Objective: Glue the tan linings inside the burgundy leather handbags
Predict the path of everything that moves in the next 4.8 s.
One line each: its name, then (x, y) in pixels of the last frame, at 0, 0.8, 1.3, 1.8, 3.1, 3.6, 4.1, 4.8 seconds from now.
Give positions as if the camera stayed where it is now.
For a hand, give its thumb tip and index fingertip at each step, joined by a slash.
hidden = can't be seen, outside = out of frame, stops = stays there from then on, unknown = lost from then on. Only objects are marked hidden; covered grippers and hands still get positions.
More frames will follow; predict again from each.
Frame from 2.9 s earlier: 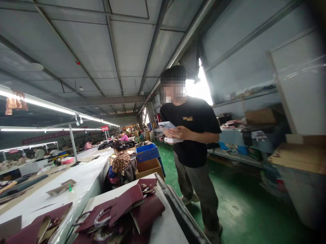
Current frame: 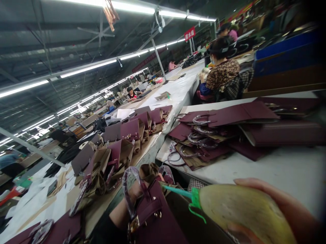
glue squeeze bottle with green nozzle: hidden hidden hidden (300, 226) outside outside outside (288, 235)
burgundy handbag with tan lining: hidden hidden hidden (189, 234) (193, 235) (199, 224) (202, 231) (208, 243)

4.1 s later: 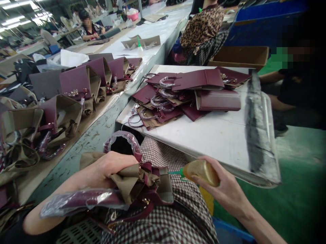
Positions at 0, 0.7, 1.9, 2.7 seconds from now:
glue squeeze bottle with green nozzle: (200, 172) (193, 166) (193, 176) (196, 185)
burgundy handbag with tan lining: (132, 185) (135, 192) (132, 196) (132, 195)
right hand: (194, 174)/(198, 160) (188, 166)/(193, 156) (189, 173)/(190, 168) (193, 179)/(188, 180)

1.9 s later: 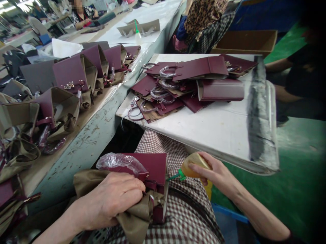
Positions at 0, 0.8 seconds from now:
glue squeeze bottle with green nozzle: (195, 166) (198, 175)
right hand: (191, 163)/(191, 159) (195, 169)/(190, 170)

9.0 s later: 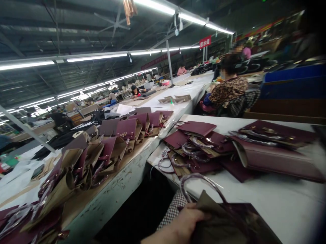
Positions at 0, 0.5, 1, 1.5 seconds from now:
burgundy handbag with tan lining: (232, 222) (204, 240) (204, 238) (206, 232)
left hand: (212, 219)/(215, 212) outside/(194, 234) (190, 210)/(187, 207) (200, 230)/(198, 226)

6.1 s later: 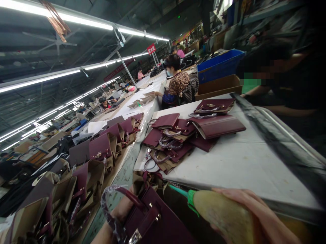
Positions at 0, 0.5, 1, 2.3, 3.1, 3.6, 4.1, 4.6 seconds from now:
glue squeeze bottle with green nozzle: hidden (230, 195) (210, 188) (227, 210) (230, 224) (245, 209) (226, 209) (230, 215)
burgundy handbag with tan lining: (153, 218) (165, 237) (166, 235) hidden (166, 239) (165, 219) (167, 223) (167, 225)
left hand: (144, 185)/(155, 193) (160, 194)/(161, 189) (162, 192)/(163, 191) unknown

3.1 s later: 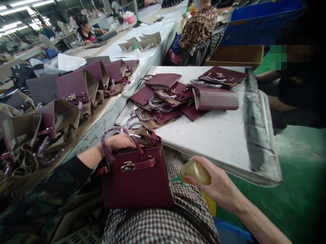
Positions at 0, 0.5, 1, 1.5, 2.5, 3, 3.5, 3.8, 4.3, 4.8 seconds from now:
glue squeeze bottle with green nozzle: (195, 174) (211, 166) (194, 163) (195, 167) (199, 182) (198, 179) (196, 181) (197, 187) (199, 206) (199, 188)
burgundy handbag with tan lining: (137, 178) (140, 166) (141, 169) (141, 170) (134, 184) (136, 185) (137, 185) (136, 187) (136, 187) (137, 184)
left hand: (143, 148)/(142, 150) (142, 162)/(144, 161) (145, 171)/(143, 173) (145, 174)/(145, 175) (132, 203)/(137, 198) (130, 201)/(138, 198) (131, 198)/(139, 199) (130, 200)/(137, 203) (130, 199)/(132, 203) (130, 199)/(141, 191)
right hand: (188, 175)/(189, 162) (210, 163)/(209, 158) (188, 164)/(193, 154) (189, 169)/(195, 159) (193, 182)/(198, 170) (193, 174)/(198, 168) (192, 174)/(193, 174) (192, 179)/(191, 181) (196, 195)/(191, 197) (195, 183)/(198, 180)

